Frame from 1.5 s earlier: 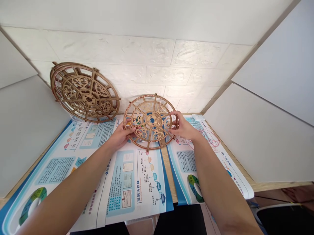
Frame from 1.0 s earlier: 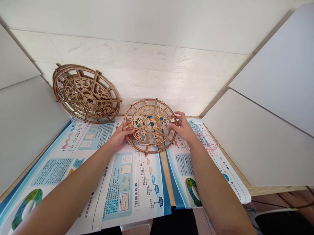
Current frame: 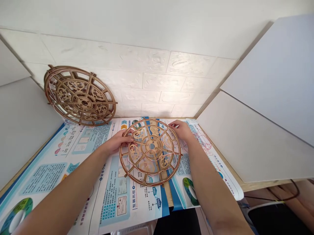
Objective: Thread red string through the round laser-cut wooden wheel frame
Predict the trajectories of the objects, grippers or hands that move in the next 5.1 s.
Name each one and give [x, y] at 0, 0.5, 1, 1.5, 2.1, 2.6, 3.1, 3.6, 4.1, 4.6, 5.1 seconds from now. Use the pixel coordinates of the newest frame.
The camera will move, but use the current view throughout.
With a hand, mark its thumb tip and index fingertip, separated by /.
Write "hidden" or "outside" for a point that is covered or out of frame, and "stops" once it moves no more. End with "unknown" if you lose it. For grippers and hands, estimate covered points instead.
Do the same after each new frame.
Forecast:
right hand: [170, 126]/[168, 125] [179, 125]/[176, 116] [165, 130]/[161, 129] [166, 129]/[164, 131] [166, 130]/[163, 132] [166, 131]/[163, 132] [167, 132]/[163, 132] [166, 129]/[162, 126] [164, 129]/[160, 123] stops

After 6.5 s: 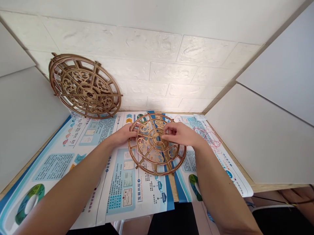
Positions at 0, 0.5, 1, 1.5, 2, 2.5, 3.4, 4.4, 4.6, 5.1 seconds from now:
thin red string: [161, 136] [165, 128] [169, 119] [165, 122] [161, 134] [162, 135] [158, 142] [158, 136] [160, 137] [159, 129]
right hand: [162, 136]/[165, 136] [166, 128]/[165, 131] [175, 117]/[171, 117] [167, 121]/[167, 122] [165, 136]/[163, 138] [168, 137]/[167, 138] [160, 144]/[161, 149] [163, 137]/[158, 139] [164, 137]/[160, 142] [165, 131]/[159, 132]

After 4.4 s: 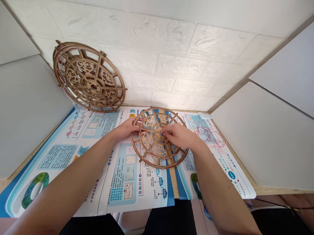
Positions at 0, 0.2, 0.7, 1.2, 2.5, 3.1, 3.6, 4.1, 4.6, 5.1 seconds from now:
round laser-cut wooden wheel frame: [160, 135] [160, 135] [161, 135] [162, 136] [162, 136] [161, 136] [158, 128] stops
thin red string: [161, 133] [163, 134] [164, 126] [182, 113] [176, 120] [177, 120] hidden hidden hidden hidden
left hand: [144, 130]/[145, 124] [144, 130]/[145, 124] [144, 131]/[145, 123] [145, 132]/[145, 124] [146, 132]/[148, 123] [145, 132]/[147, 122] [144, 127]/[144, 115] stops
right hand: [167, 134]/[161, 136] [168, 134]/[163, 139] [169, 128]/[163, 129] [190, 113]/[187, 112] [174, 118]/[181, 123] [174, 119]/[178, 123] [180, 124]/[176, 113] stops

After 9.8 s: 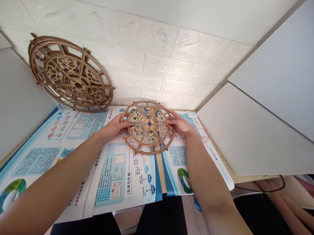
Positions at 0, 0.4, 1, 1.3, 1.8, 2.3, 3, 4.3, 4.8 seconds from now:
right hand: [167, 123]/[164, 110] [168, 123]/[164, 110] [168, 122]/[164, 111] [168, 122]/[164, 110] [168, 123]/[164, 110] [169, 124]/[164, 111] [168, 124]/[163, 110] [168, 114]/[166, 109] [161, 132]/[161, 132]

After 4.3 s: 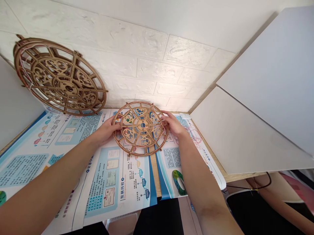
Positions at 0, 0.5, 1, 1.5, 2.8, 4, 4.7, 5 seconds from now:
thin red string: hidden [152, 130] [155, 134] [155, 133] [148, 134] [136, 141] stops
right hand: [161, 116]/[160, 112] [155, 134]/[155, 134] [158, 138]/[156, 137] [157, 137]/[156, 137] [151, 136]/[149, 136] [137, 142]/[143, 143] stops

